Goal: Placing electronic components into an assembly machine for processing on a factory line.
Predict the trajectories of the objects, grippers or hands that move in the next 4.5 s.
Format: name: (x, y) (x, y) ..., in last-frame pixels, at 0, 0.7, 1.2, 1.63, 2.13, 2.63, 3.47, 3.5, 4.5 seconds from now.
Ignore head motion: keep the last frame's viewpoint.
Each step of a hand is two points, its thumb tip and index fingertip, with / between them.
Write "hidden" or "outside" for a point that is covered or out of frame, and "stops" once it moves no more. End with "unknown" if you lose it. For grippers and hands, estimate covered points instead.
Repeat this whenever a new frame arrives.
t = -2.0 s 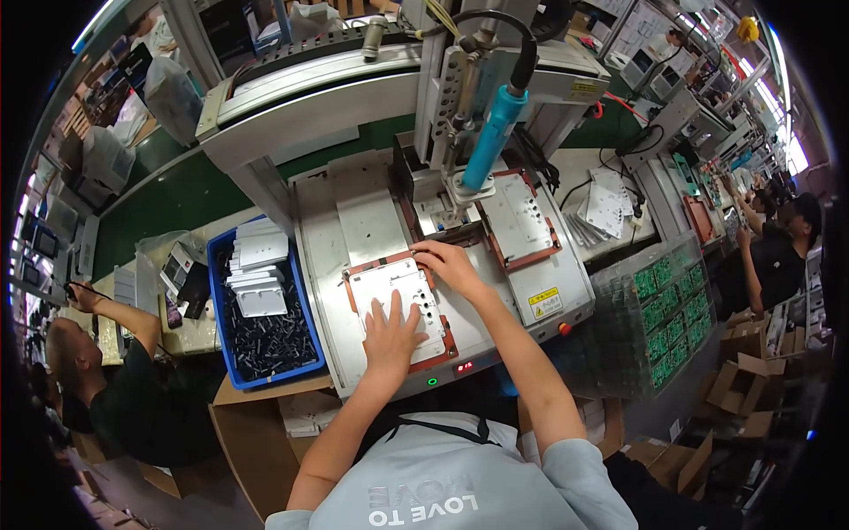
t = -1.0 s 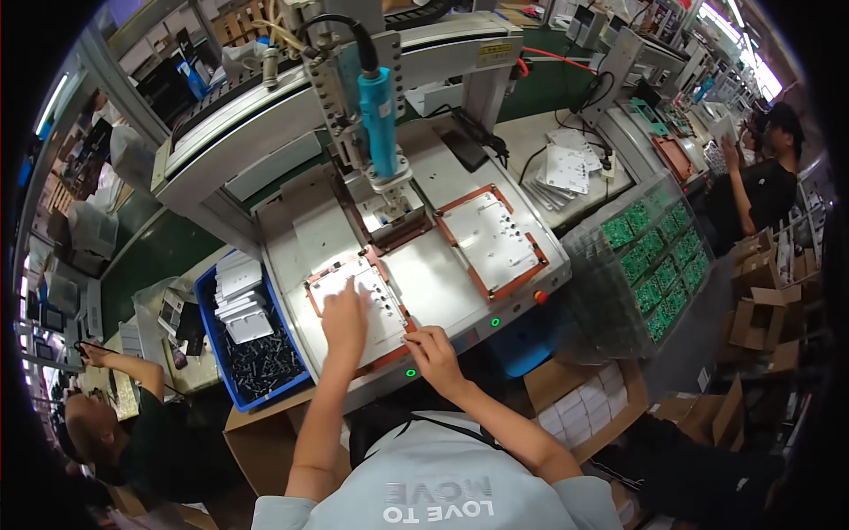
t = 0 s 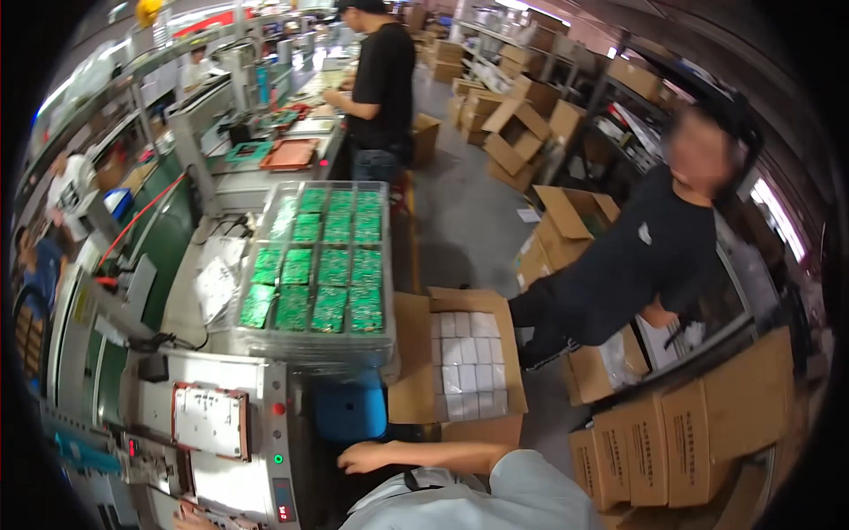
white housing with cover plate: (210, 421) (210, 421) (210, 421) (210, 421) (210, 421) (212, 427) (190, 266) (195, 258) (215, 298)
left hand: (185, 506)/(175, 513) (255, 473)/(247, 473) (258, 476)/(243, 468) (266, 471)/(251, 463) (268, 471)/(251, 464) (269, 475)/(251, 466) (275, 475)/(255, 466) (276, 475)/(256, 466) (287, 469)/(264, 462)
right hand: (350, 474)/(346, 469) (424, 448)/(426, 450) (415, 440)/(419, 442) (303, 430)/(299, 429) (235, 385)/(237, 377) (192, 391)/(199, 383) (202, 245)/(209, 238) (212, 238)/(217, 229) (176, 313)/(173, 312)

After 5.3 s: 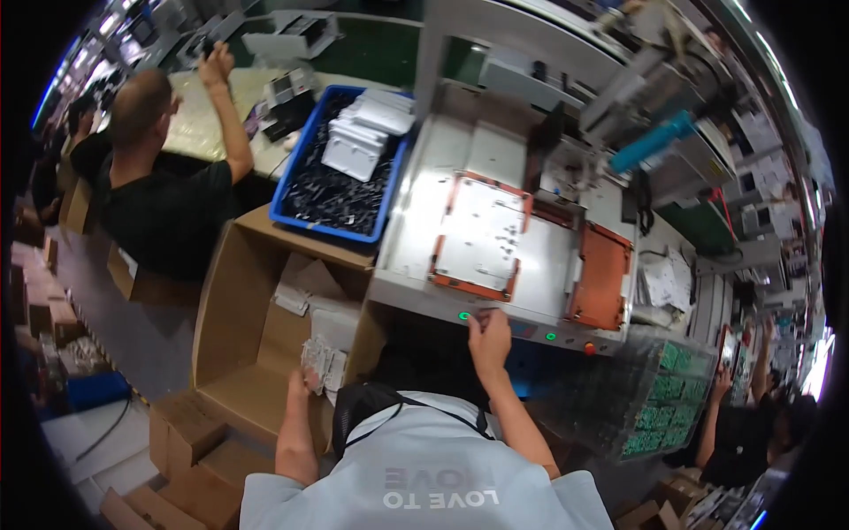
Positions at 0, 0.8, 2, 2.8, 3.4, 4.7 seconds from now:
white ribbed housing: hidden (298, 301) (258, 261) (576, 404) (585, 420) (608, 407)
left hand: (301, 359)/(306, 360) (319, 289)/(306, 287) (292, 257)/(287, 241) (659, 400)/(659, 401) (610, 387)/(603, 403) (602, 419)/(604, 395)
right hand: (472, 319)/(484, 318) (426, 380)/(436, 382) (375, 230)/(380, 229) (579, 476)/(579, 461) (585, 458)/(586, 450) (611, 426)/(630, 421)

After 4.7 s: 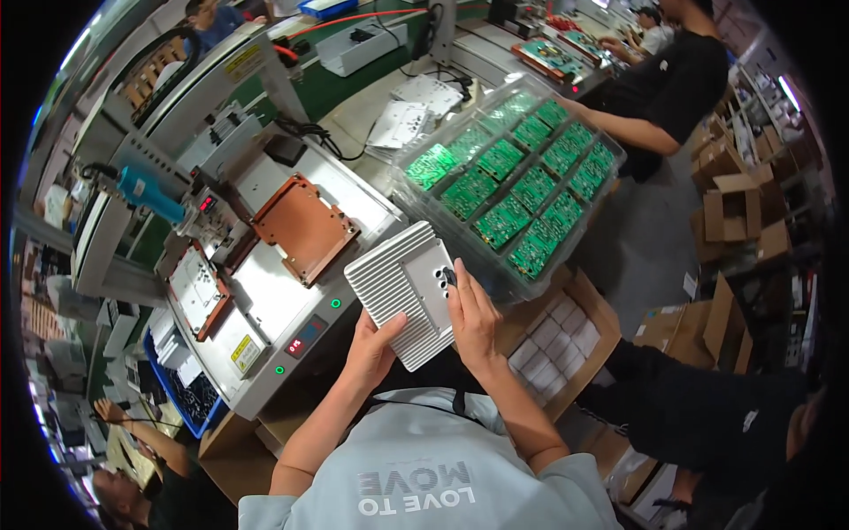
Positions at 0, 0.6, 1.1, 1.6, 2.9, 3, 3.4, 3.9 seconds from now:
white ribbed housing: (409, 294) (423, 294) (333, 354) (355, 349) (411, 394) (422, 389) (422, 389) (435, 388)
left hand: (403, 316)/(397, 290) (412, 318)/(406, 293) (322, 373)/(315, 353) (327, 357)/(337, 331) (406, 368)/(411, 362) (409, 368)/(414, 363) (411, 364)/(420, 363) (423, 365)/(429, 358)
right hand: (454, 290)/(463, 262) (456, 285)/(450, 285) (348, 332)/(344, 327) (380, 338)/(371, 330) (441, 392)/(422, 386) (445, 393)/(425, 389) (450, 391)/(430, 387) (464, 388)/(456, 377)

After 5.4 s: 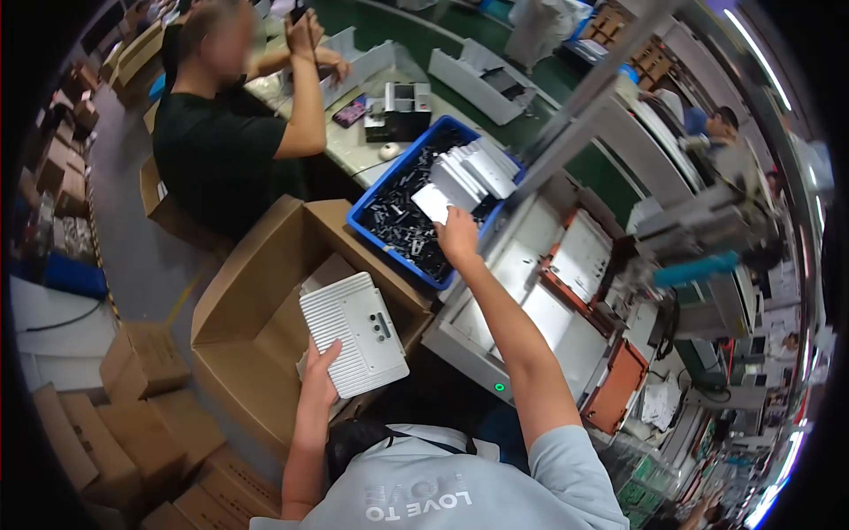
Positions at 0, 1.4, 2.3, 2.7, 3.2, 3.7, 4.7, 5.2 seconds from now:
white ribbed housing: (354, 334) (578, 439) outside outside outside (598, 479) (603, 380) (605, 382)
small white cover plate: (434, 204) (610, 452) outside outside outside (608, 502) (621, 392) (625, 395)
left hand: (338, 343)/(330, 321) (566, 446)/(570, 407) (548, 512)/(563, 524) outside (525, 529)/outside (568, 483)/(600, 478) (583, 410)/(608, 381) (584, 384)/(604, 378)
right hand: (435, 227)/(449, 210) (575, 434)/(613, 420) outside outside outside (590, 504)/(599, 494) (615, 399)/(617, 392) (639, 363)/(636, 357)

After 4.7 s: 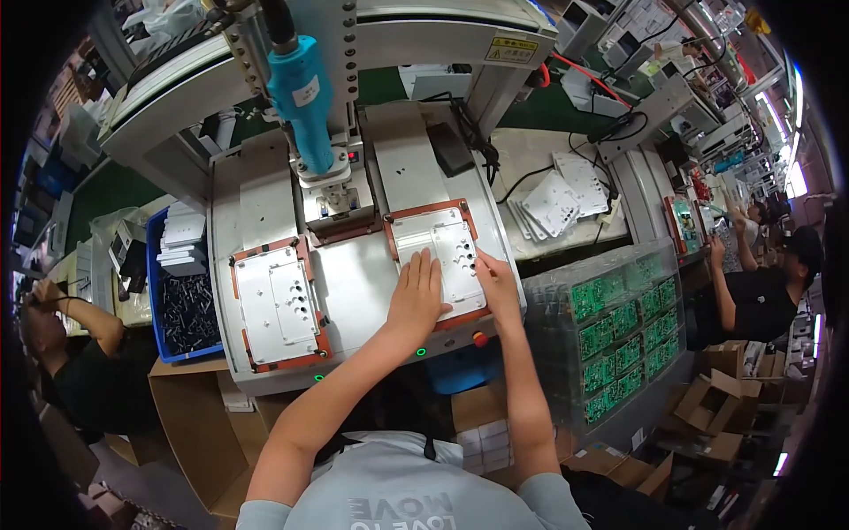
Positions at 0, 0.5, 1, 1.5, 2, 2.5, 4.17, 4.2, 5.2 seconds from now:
left hand: (446, 308)/(435, 261) (410, 290)/(429, 262) (409, 300)/(427, 261) (402, 307)/(414, 272) (249, 333)/(244, 310) (245, 285)/(241, 276) (228, 310)/(230, 307) stops
right hand: (477, 260)/(477, 250) (461, 204)/(456, 200) (486, 301)/(493, 293) (451, 327)/(462, 312) (417, 324)/(428, 314) (309, 429)/(301, 426) (333, 346)/(342, 327) (333, 345)/(342, 327) (294, 302)/(313, 293)

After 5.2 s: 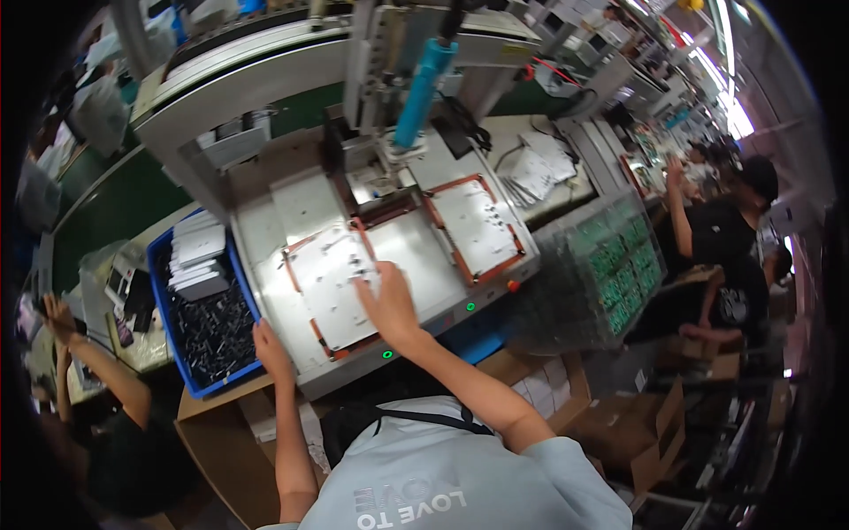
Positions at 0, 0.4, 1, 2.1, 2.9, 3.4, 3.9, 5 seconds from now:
white housing with cover plate: (338, 285) (533, 179) (521, 177) hidden hidden hidden (536, 172) (536, 172)
white ribbed housing: hidden hidden hidden (265, 409) (280, 416) (276, 424) (269, 465) (396, 369)
left hand: (264, 322)/(264, 321) (255, 328)/(255, 325) (251, 351)/(250, 349) (331, 445)/(326, 449) (284, 430)/(275, 434) (278, 427)/(268, 429) (273, 473)/(270, 470) (357, 405)/(374, 375)
right hand: (357, 283)/(373, 271) (555, 189)/(555, 187) (542, 198)/(545, 190) (262, 309)/(239, 305) (251, 331)/(242, 335) (404, 357)/(391, 351) (483, 328)/(481, 322) (475, 340)/(451, 325)

